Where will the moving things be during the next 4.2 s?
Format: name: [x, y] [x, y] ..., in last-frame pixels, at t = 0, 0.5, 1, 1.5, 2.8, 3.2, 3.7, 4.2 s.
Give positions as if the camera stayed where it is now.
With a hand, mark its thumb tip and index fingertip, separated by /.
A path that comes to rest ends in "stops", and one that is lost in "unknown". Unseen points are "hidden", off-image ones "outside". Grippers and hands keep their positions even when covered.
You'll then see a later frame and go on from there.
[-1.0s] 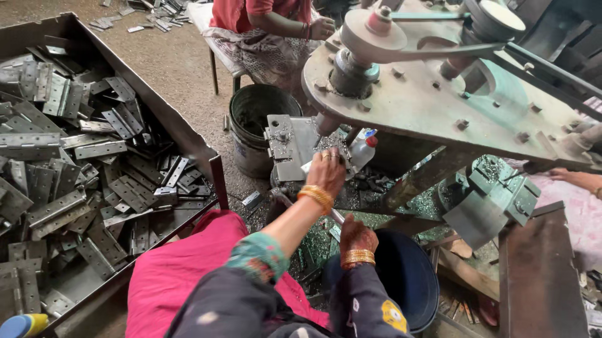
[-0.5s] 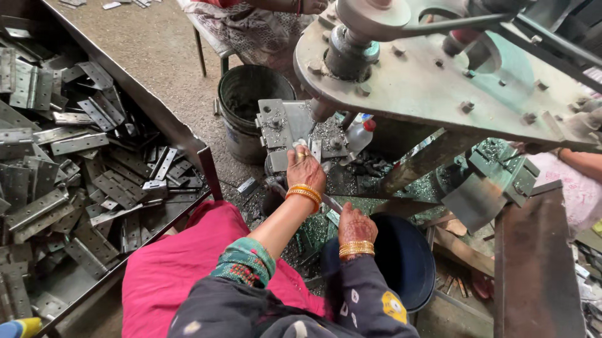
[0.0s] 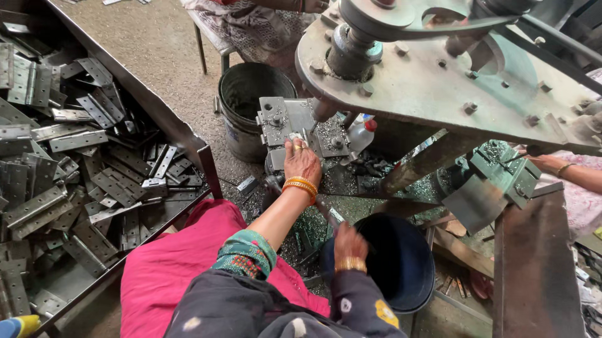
steel hinge: [302, 140] [302, 134] [297, 118] [298, 120] hidden hidden hidden hidden
steel hinge: [163, 161] [163, 161] [163, 161] [163, 161] [163, 161] [157, 157] [167, 159] [273, 169]
left hand: [311, 156]/[304, 145] [307, 152]/[305, 139] [303, 149]/[301, 139] [302, 152]/[299, 142] [176, 166]/[169, 160] [169, 165]/[158, 157] [176, 178]/[169, 170] [263, 167]/[263, 170]
right hand: [338, 230]/[343, 222] [334, 234]/[341, 228] [334, 229]/[342, 227] [338, 231]/[345, 228] [347, 231]/[357, 224] [347, 231]/[356, 225] [344, 231]/[353, 226] [343, 222]/[350, 222]

